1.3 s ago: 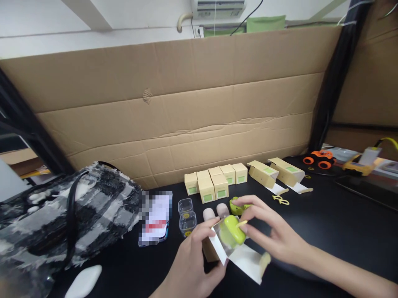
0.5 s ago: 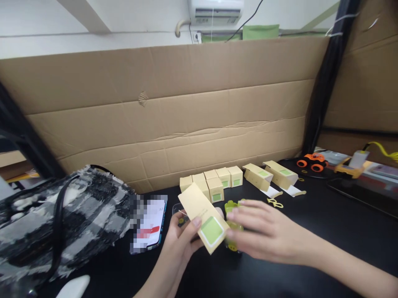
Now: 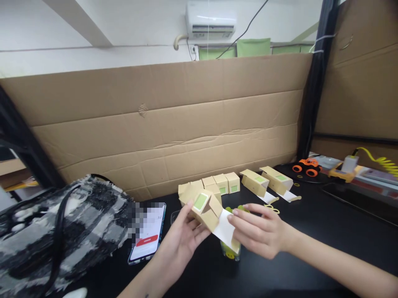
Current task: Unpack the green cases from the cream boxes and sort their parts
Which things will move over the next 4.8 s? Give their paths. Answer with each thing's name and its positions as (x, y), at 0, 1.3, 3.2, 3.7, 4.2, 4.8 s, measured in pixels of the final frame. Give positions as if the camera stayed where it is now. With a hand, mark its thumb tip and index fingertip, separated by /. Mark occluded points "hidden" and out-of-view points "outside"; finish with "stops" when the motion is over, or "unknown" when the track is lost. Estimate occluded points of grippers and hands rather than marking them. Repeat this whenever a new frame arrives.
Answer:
cream box with green label: (208, 212) (267, 178) stops
green case lid: (230, 244) (235, 257) (227, 283) (229, 291) (233, 289) (247, 227)
clear plastic case base: (231, 253) (233, 273) (181, 257) stops
pale pink rounded insert: hidden hidden hidden hidden outside (210, 249)
left hand: (197, 201)/(205, 202) (239, 280)/(231, 238) (222, 250)/(234, 256) outside/(239, 260) (238, 280)/(243, 263) (210, 256)/(215, 245)
right hand: (238, 234)/(228, 233) (247, 243)/(240, 237) unknown

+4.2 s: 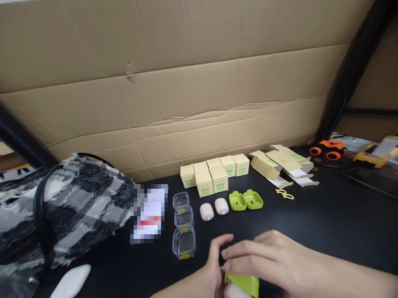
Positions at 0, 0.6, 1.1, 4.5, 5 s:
cream box with green label: (218, 178) (218, 178) (218, 178) (227, 188) (228, 251)
green case lid: (243, 282) (267, 221) (248, 252) hidden (265, 196)
pale pink rounded insert: (235, 292) (215, 237) (209, 229) hidden hidden
yellow loop: hidden hidden (257, 242) hidden (295, 204)
left hand: (249, 275)/(251, 250) (215, 243)/(221, 231) (240, 246)/(236, 250) (226, 261)/(238, 254) (225, 260)/(233, 236)
right hand: outside/(227, 274) (266, 237)/(265, 202) (253, 273)/(240, 240) (243, 196)/(224, 175) (246, 249)/(231, 234)

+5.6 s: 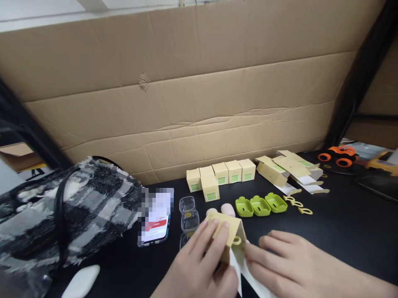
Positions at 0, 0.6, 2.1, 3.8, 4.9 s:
cream box with green label: (229, 234) (217, 225) (227, 248) (283, 156) (283, 156)
green case lid: hidden (254, 231) (261, 232) (254, 239) (264, 229)
clear plastic case base: hidden (235, 228) hidden (253, 254) (196, 285)
yellow loop: (236, 241) (269, 225) hidden (255, 230) (263, 214)
left hand: (218, 259)/(228, 267) (215, 244)/(221, 255) (222, 226)/(203, 224) (256, 295)/(251, 262) outside/(201, 261)
right hand: (262, 275)/(244, 270) (266, 226)/(265, 230) outside (265, 267)/(245, 234) (264, 214)/(258, 220)

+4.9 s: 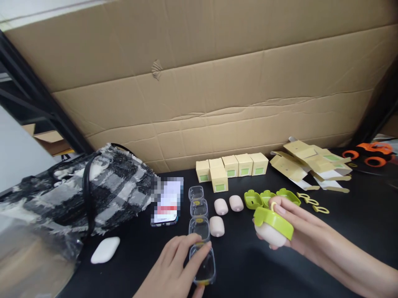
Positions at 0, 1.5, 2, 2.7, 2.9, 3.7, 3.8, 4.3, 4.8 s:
green case lid: (274, 221) (255, 253) (267, 257) (278, 197) (279, 201) (255, 235) (256, 238) (269, 243) (251, 176)
pale pink rounded insert: (272, 235) (255, 267) (262, 278) (235, 227) (233, 224) hidden hidden hidden hidden
yellow loop: (274, 206) (256, 229) (265, 232) hidden hidden (268, 231) (268, 232) (260, 232) (253, 228)
left hand: (188, 273)/(208, 243) (271, 284)/(255, 218) (274, 292)/(261, 222) (236, 238)/(246, 225) (233, 231)/(241, 221) (261, 240)/(258, 236) (267, 249)/(259, 240) (254, 241)/(253, 243) (241, 232)/(247, 239)
right hand: (275, 206)/(268, 212) (276, 283)/(252, 260) (287, 288)/(278, 262) (291, 201)/(286, 187) (291, 205)/(287, 191) (266, 235)/(275, 244) (267, 238)/(278, 250) (276, 257)/(272, 248) (247, 177)/(244, 175)

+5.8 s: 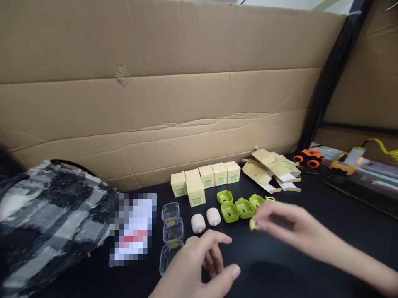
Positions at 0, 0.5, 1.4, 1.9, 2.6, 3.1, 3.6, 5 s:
cream box with green label: (195, 192) (195, 192) (195, 192) (198, 197) (205, 222) (203, 215) (200, 212) (219, 239)
yellow loop: (254, 224) hidden hidden (292, 207) stops
left hand: (231, 269)/(234, 251) (224, 264)/(234, 259) (230, 279)/(241, 281) (216, 250)/(222, 231) (194, 233)/(206, 201) (209, 236)/(216, 228) (188, 220)/(198, 204) (201, 204)/(195, 203)
right hand: (261, 223)/(257, 226) (261, 191)/(258, 191) (217, 193)/(211, 187) (204, 203)/(194, 196) (239, 261)/(236, 259) (224, 234)/(217, 225) (244, 177)/(242, 187) (265, 259)/(239, 255)

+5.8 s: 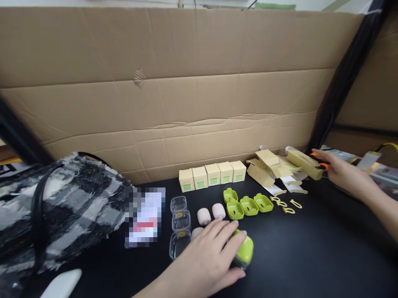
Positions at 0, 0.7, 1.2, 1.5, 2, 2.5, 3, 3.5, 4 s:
cream box with green label: (285, 194) (325, 173) stops
green case lid: (244, 248) (240, 248) (242, 247) (216, 226) (227, 251) (232, 265) (267, 187) (252, 204) (242, 218)
pale pink rounded insert: hidden hidden hidden (211, 239) (222, 264) (225, 277) (201, 197) (204, 203) (204, 203)
left hand: (242, 280)/(248, 238) (239, 277)/(233, 232) (246, 264)/(247, 242) (235, 249)/(227, 226) (256, 275)/(238, 234) outside/(256, 241) (208, 207)/(208, 196) (219, 192)/(220, 197) (253, 226)/(240, 211)

